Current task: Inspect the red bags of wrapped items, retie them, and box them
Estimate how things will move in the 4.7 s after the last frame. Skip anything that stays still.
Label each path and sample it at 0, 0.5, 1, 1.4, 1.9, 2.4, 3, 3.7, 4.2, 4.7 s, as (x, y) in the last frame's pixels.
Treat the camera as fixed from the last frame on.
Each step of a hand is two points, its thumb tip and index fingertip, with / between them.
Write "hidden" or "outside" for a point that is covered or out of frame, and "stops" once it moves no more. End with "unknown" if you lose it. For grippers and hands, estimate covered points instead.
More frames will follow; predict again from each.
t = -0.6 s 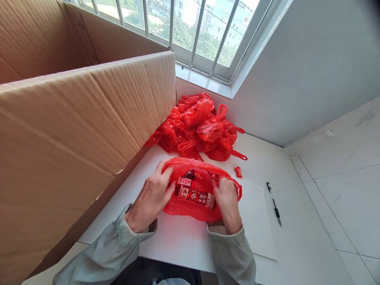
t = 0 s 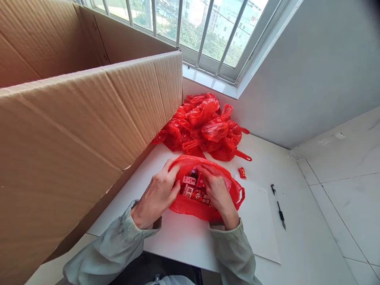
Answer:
red plastic bag of snacks: (201, 188) (199, 187) (202, 190) (200, 191) (202, 196) (208, 198) (227, 201) (221, 220) (225, 212) (234, 253)
long dark red snack bar: (197, 196) (197, 196) (197, 196) (197, 196) (197, 196) (211, 206) hidden hidden hidden hidden
left hand: (177, 178)/(189, 161) (174, 179)/(187, 164) (173, 181)/(188, 164) (174, 182)/(188, 165) (159, 195)/(174, 195) (160, 176)/(159, 193) (198, 216)/(181, 169) (212, 184)/(218, 157) (212, 163)/(204, 176) (239, 219)/(227, 214)
right hand: (206, 178)/(193, 168) (197, 176)/(192, 170) (204, 174)/(198, 168) (205, 182)/(194, 170) (240, 191)/(242, 175) (272, 187)/(266, 173) (296, 173)/(304, 164) (229, 183)/(226, 168) (279, 165)/(273, 153) (204, 210)/(194, 195)

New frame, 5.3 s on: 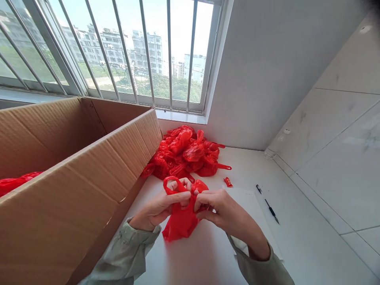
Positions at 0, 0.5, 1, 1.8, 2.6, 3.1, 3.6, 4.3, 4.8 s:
red plastic bag of snacks: (183, 215) (194, 221) (194, 224) (193, 210) (193, 216) (192, 223) (194, 222) (197, 202) (194, 205)
left hand: (195, 194)/(189, 193) (185, 202)/(181, 209) (193, 201)/(191, 209) (166, 201)/(162, 223) (187, 194)/(186, 210) (198, 210)/(196, 214) (196, 207)/(191, 210) (198, 192)/(194, 190) (190, 190)/(194, 190)
right hand: (196, 218)/(198, 224) (190, 200)/(184, 190) (206, 189)/(199, 188) (220, 193)/(215, 199) (203, 194)/(203, 201) (194, 212)/(186, 198) (199, 201)/(200, 209) (198, 184)/(192, 184) (193, 187)/(189, 186)

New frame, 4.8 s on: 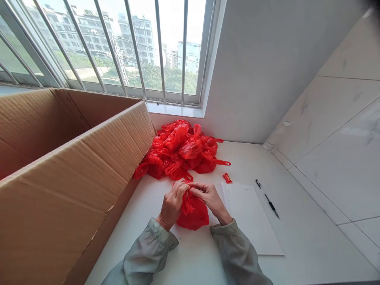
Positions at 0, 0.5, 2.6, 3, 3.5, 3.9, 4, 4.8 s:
red plastic bag of snacks: (192, 211) (185, 205) (77, 176) hidden hidden hidden hidden hidden
red plastic bag of snacks: hidden hidden hidden (163, 175) (180, 193) (191, 215) (191, 215) (183, 217)
left hand: (188, 192)/(192, 191) (180, 193)/(177, 200) (165, 202)/(169, 203) (161, 195)/(164, 199) (157, 190)/(160, 192) (187, 211)/(193, 200) (189, 215)/(194, 203) (176, 209)/(180, 206)
right hand: (191, 189)/(186, 187) (196, 187)/(194, 194) (27, 135)/(48, 135) (163, 171)/(167, 170) (202, 201)/(196, 206) (198, 214)/(195, 202) (199, 213)/(195, 207) (196, 209)/(193, 202)

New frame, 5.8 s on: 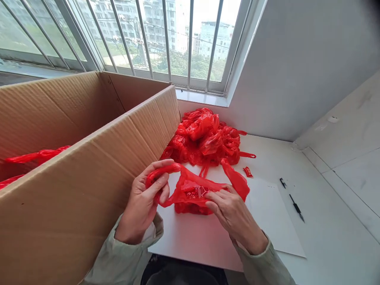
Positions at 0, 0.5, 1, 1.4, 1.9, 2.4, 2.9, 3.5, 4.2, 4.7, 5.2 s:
red plastic bag of snacks: (199, 190) (213, 210) (215, 201) (214, 198) (215, 200) (212, 196) (215, 197) (204, 188) (203, 194) (208, 193) (211, 182)
dark red patterned snack packet: (197, 192) (210, 194) (210, 186) (208, 187) (205, 188) (204, 183) (206, 184) (200, 181) (204, 186) (203, 190) (221, 186)
left hand: (171, 173)/(174, 165) (181, 203)/(181, 182) (194, 200)/(179, 214) (187, 204)/(177, 223) (190, 202)/(185, 218) (190, 199)/(195, 196) (186, 197)/(194, 191) (180, 186)/(186, 174) (184, 202)/(166, 167) (195, 156)/(201, 173) (198, 157)/(198, 148)
right hand: (209, 199)/(207, 205) (235, 245)/(235, 204) (226, 218)/(228, 226) (200, 198)/(197, 191) (218, 194)/(215, 186) (217, 187)/(208, 180) (216, 186)/(206, 181) (212, 188)/(207, 187) (237, 178)/(235, 170) (245, 158)/(243, 163) (236, 164)/(239, 179)

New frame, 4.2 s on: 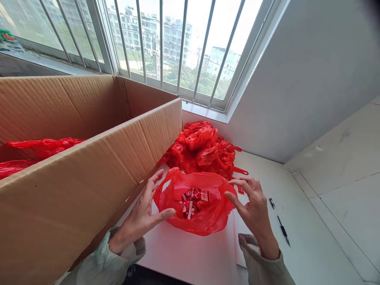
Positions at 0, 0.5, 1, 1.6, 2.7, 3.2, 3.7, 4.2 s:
red plastic bag of snacks: (196, 203) (202, 201) (205, 192) (216, 199) (206, 193) (206, 195) (205, 192) (208, 202)
dark red patterned snack packet: (198, 196) (198, 198) (214, 196) hidden hidden hidden hidden hidden
left hand: (177, 208)/(164, 172) (194, 164)/(197, 181) (198, 166)/(199, 158) unknown
right hand: (230, 191)/(229, 183) (240, 173)/(237, 177) (230, 178)/(231, 192) (221, 176)/(212, 170) (226, 176)/(222, 173) (213, 175)/(207, 171) (237, 177)/(228, 179) (229, 181)/(224, 188)

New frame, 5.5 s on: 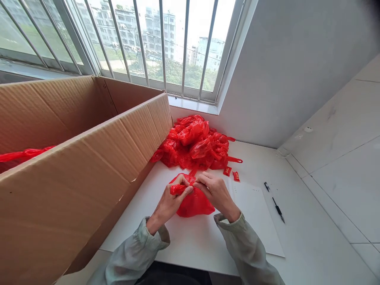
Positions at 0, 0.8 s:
left hand: (193, 186)/(189, 191) (190, 194)/(196, 196)
right hand: (195, 183)/(197, 190) (193, 189)/(187, 187)

